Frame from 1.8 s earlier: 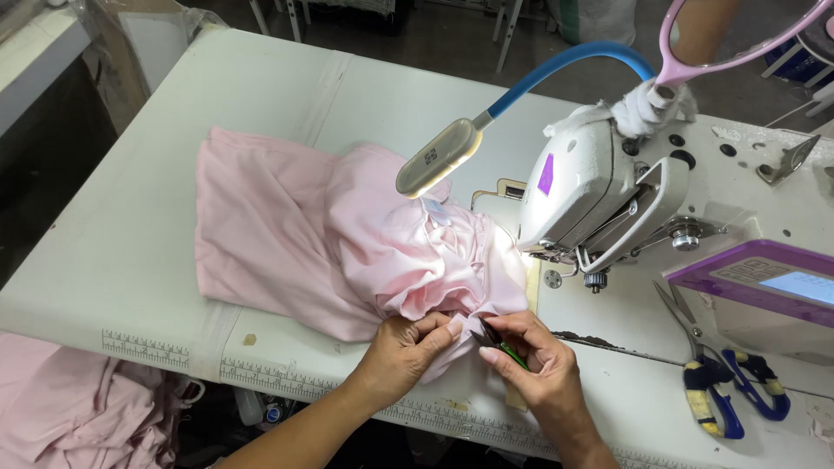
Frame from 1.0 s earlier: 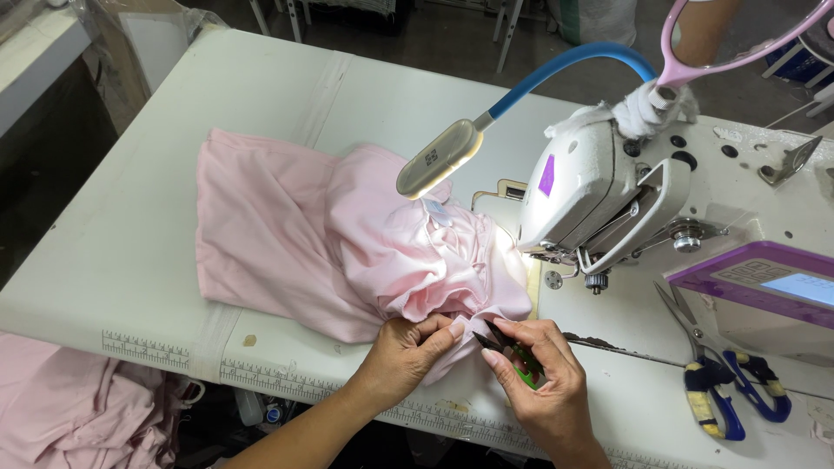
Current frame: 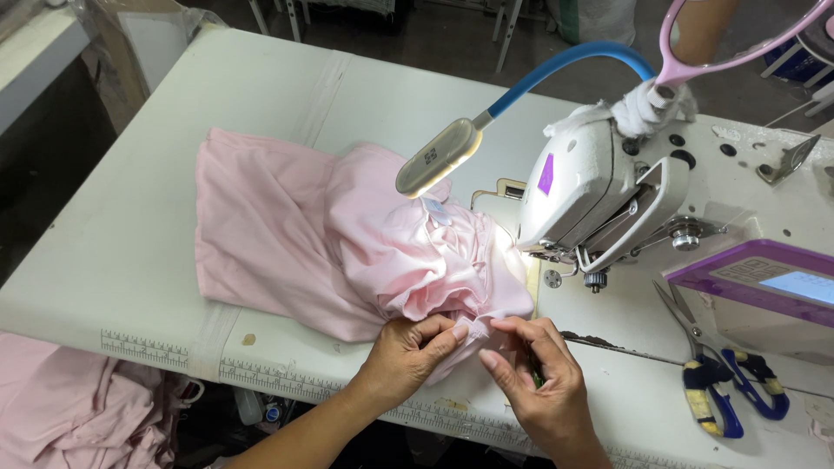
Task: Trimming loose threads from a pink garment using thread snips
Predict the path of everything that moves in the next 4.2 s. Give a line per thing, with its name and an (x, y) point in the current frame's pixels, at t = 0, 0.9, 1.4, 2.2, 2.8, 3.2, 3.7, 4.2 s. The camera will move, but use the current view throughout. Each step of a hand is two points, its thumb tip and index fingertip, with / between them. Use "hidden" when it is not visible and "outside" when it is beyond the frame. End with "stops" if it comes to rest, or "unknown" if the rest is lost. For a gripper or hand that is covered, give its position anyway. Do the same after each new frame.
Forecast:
green and black thread snips: (532, 366) (495, 375) (462, 422) (520, 385) (505, 375) (504, 376) (486, 400) (457, 424)
left hand: (463, 333)/(464, 349) (464, 333)/(453, 355) (449, 366)/(426, 374) (444, 333)/(418, 357) (459, 344)/(451, 358) (458, 342)/(437, 364) (452, 355)/(442, 372) (438, 376)/(437, 382)
right hand: (486, 363)/(489, 326) (491, 352)/(488, 332) (456, 385)/(444, 368) (485, 375)/(477, 357) (473, 367)/(468, 364) (473, 367)/(468, 365) (472, 391)/(465, 368) (473, 418)/(446, 390)

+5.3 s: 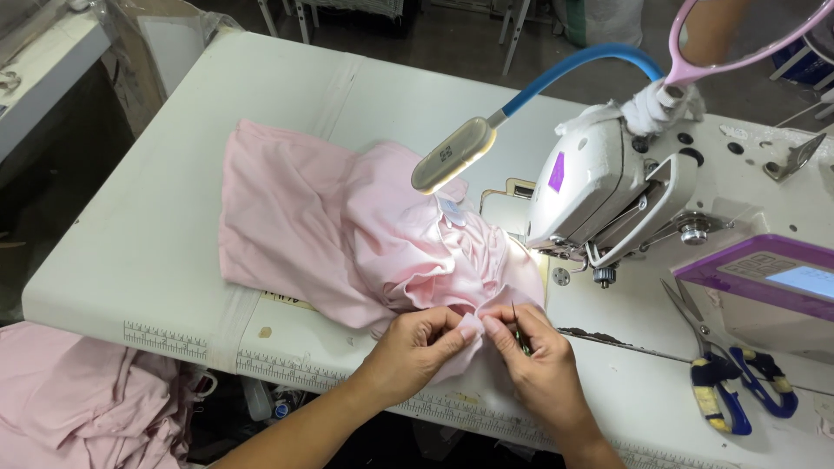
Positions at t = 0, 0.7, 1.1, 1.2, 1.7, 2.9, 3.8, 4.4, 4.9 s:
green and black thread snips: (521, 336) (506, 342) (504, 342) (504, 341) (502, 342) (506, 340) (503, 341) (509, 345) (510, 346)
left hand: (473, 331)/(470, 346) (466, 320)/(472, 336) stops
right hand: (489, 325)/(481, 320) (496, 340)/(505, 316) (495, 340)/(504, 318) (495, 339)/(503, 317) (494, 336)/(504, 317) (483, 343)/(487, 319) (489, 338)/(497, 318) (486, 345)/(489, 322) (487, 341)/(499, 317)

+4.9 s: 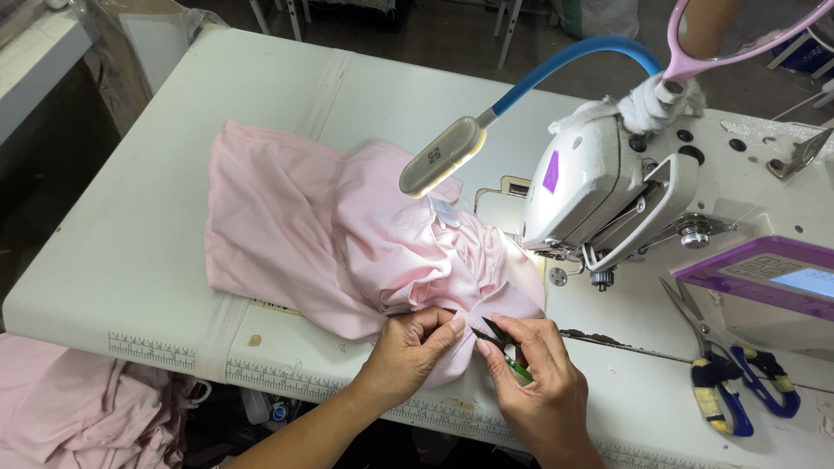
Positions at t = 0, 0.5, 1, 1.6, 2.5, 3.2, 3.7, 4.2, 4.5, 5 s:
green and black thread snips: (507, 349) (496, 347) (499, 345) (495, 345) (503, 345) (500, 354) (482, 381) (509, 370) (509, 369) (478, 383)
right hand: (484, 344)/(495, 320) (482, 346)/(491, 325) (487, 343)/(495, 322) (487, 342)/(493, 323) (479, 355)/(482, 329) (474, 361)/(479, 331) (481, 368)/(480, 330) (483, 350)/(483, 335) (487, 354)/(481, 328) (487, 374)/(477, 339)

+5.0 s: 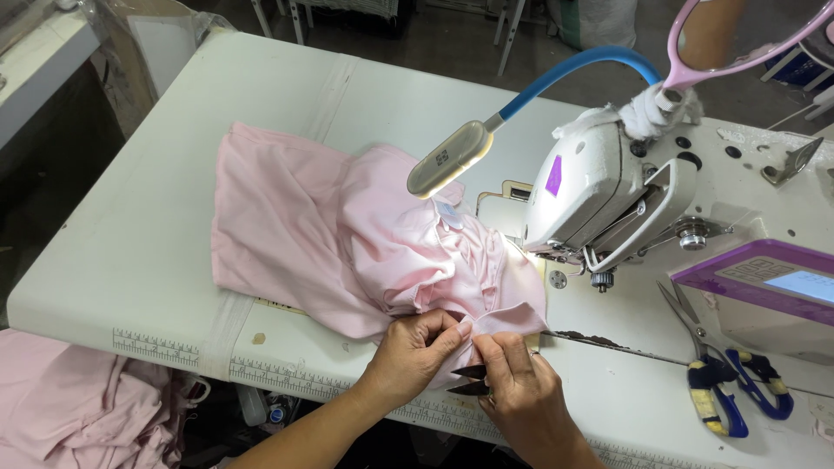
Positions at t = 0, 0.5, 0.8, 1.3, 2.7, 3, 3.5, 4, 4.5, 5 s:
green and black thread snips: (478, 380) (510, 380) (515, 347) (509, 361) (485, 386) (468, 414) (542, 362) (486, 416) (460, 411) (494, 337)
left hand: (468, 328)/(460, 347) (462, 324)/(455, 348) (464, 328)/(465, 344) (466, 327)/(464, 349) (467, 331)/(460, 358) (462, 323)/(451, 346) (464, 329)/(457, 349) (436, 333)/(451, 319) (450, 341)/(455, 281) (435, 320)/(449, 268)
right hand: (486, 373)/(477, 338) (480, 369)/(476, 350) (475, 339)/(473, 329) (483, 349)/(477, 334) (477, 361)/(475, 341) (471, 383)/(459, 372) (506, 352)/(501, 309) (497, 422)/(474, 378) (474, 419)/(443, 375) (476, 344)/(485, 298)

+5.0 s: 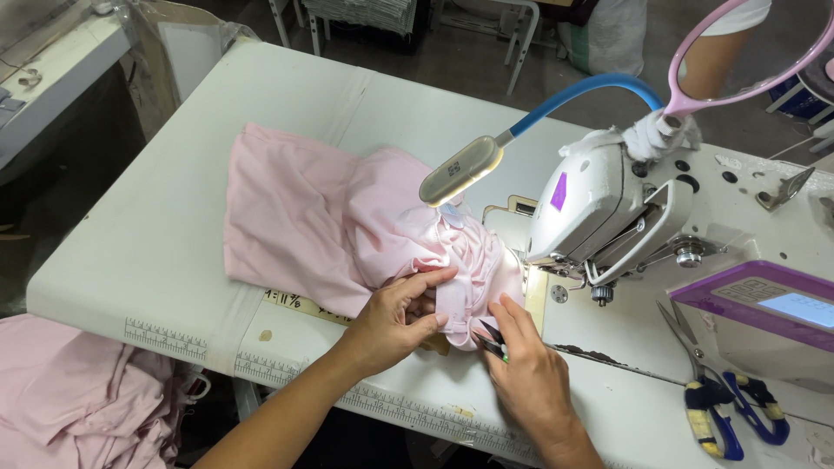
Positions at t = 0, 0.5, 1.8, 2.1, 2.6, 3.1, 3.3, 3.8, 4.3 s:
pink garment with white label: (378, 237) (341, 229) (343, 223) stops
green and black thread snips: (496, 343) (486, 367) (446, 328) (445, 331) (443, 336) (464, 341) (455, 340) (454, 337) (448, 335)
left hand: (441, 322)/(456, 271) (416, 324)/(420, 281) (419, 328)/(414, 277) (420, 333)/(411, 277) (415, 339)/(411, 280) (412, 331)/(407, 278) (414, 330)/(410, 281) (418, 336)/(414, 286) (420, 341)/(416, 287)
right hand: (478, 349)/(489, 304) (444, 373)/(440, 327) (433, 333)/(438, 303) (431, 337)/(433, 308) (432, 344)/(435, 314) (451, 351)/(459, 320) (444, 347)/(451, 321) (439, 344)/(448, 316) (431, 342)/(436, 314)

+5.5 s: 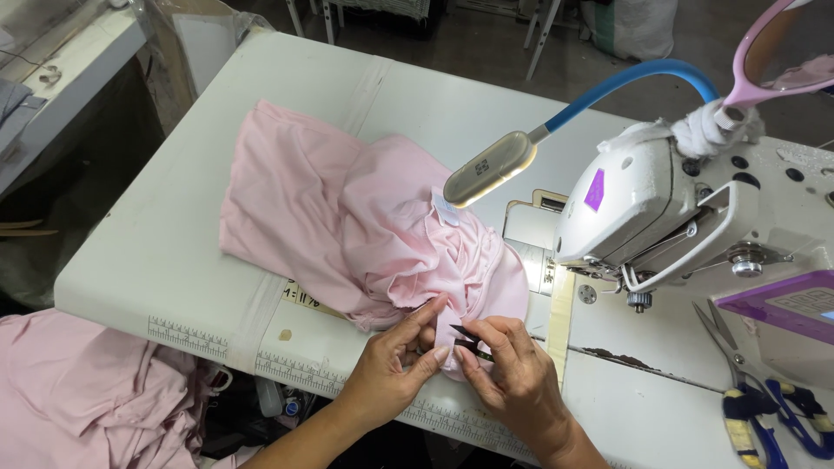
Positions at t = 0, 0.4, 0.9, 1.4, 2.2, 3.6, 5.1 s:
pink garment with white label: (371, 227) (374, 228) (377, 230) (377, 233) (381, 237) (382, 234) (385, 247)
green and black thread snips: (476, 344) (482, 342) (483, 341) (529, 369) (526, 358) (502, 364) (515, 391)
left hand: (448, 354)/(445, 297) (448, 360)/(444, 297) (450, 362)/(448, 299) (455, 358)/(451, 302) (473, 348)/(482, 297) (479, 353)/(481, 300) (475, 344)/(474, 343)
right hand: (462, 349)/(469, 321) (467, 345)/(473, 318) (468, 343)/(476, 317) (491, 376)/(501, 329) (495, 376)/(516, 326) (500, 367)/(500, 347) (506, 372)/(497, 350)

